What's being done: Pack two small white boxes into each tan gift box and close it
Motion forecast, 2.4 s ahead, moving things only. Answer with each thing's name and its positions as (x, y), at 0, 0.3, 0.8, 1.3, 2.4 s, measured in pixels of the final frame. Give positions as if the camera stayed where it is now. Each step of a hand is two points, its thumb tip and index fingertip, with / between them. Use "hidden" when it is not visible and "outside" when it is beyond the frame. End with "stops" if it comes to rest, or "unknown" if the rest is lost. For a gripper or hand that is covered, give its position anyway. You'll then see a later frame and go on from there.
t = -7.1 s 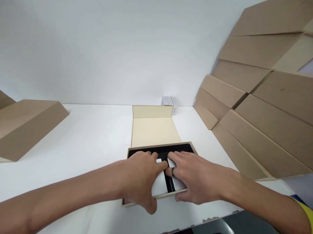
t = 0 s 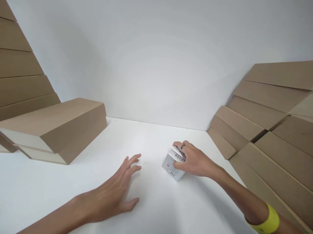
bunch of three small white boxes: (175, 163) (168, 171) (171, 187) (169, 190) (168, 190)
left hand: (133, 197)/(140, 171) (148, 204)/(151, 153) (157, 207)/(164, 167) (155, 216)/(165, 167) (154, 228)/(161, 163)
right hand: (178, 161)/(175, 148) (180, 185)/(182, 158) (178, 213)/(179, 174) (171, 231)/(175, 169) outside/(177, 163)

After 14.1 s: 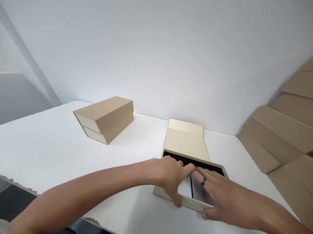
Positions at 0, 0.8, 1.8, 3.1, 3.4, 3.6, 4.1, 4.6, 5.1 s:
tan gift box: (188, 175) (186, 176) (185, 163) (183, 193) (183, 197) (186, 203) (186, 201) (190, 202) (189, 204)
small white box: (201, 190) (202, 196) (207, 221) stops
small white box: (180, 186) (174, 188) (180, 179) (165, 204) stops
left hand: (178, 208)/(189, 175) (166, 207)/(190, 183) (179, 184)/(191, 175) (171, 135)/(172, 137) (163, 138)/(168, 138) (161, 146)/(164, 140) (152, 144)/(159, 149) (159, 151)/(160, 155) (155, 144)/(162, 154)
right hand: (202, 217)/(185, 172) (206, 221)/(194, 193) (202, 170)/(194, 157) (216, 151)/(222, 144) unknown

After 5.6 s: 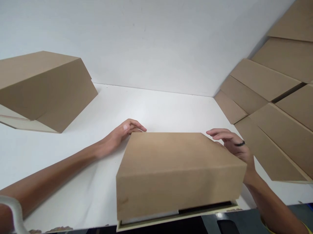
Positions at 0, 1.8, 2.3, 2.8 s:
tan gift box: (179, 177) (166, 168) (173, 168) (174, 169)
small white box: (152, 217) (152, 217) (152, 217) (150, 187)
left hand: (129, 122)/(139, 128) (129, 106)/(148, 120) (113, 153)/(123, 118) (117, 213)/(133, 144)
right hand: (215, 147)/(215, 141) (210, 134)/(204, 129) (226, 152)/(214, 143) (217, 203)/(221, 156)

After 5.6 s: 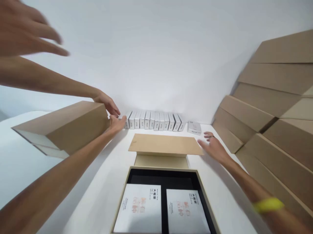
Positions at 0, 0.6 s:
left hand: (126, 116)/(121, 115) (135, 117)/(130, 115)
right hand: (199, 140)/(203, 134) (194, 127)/(199, 121)

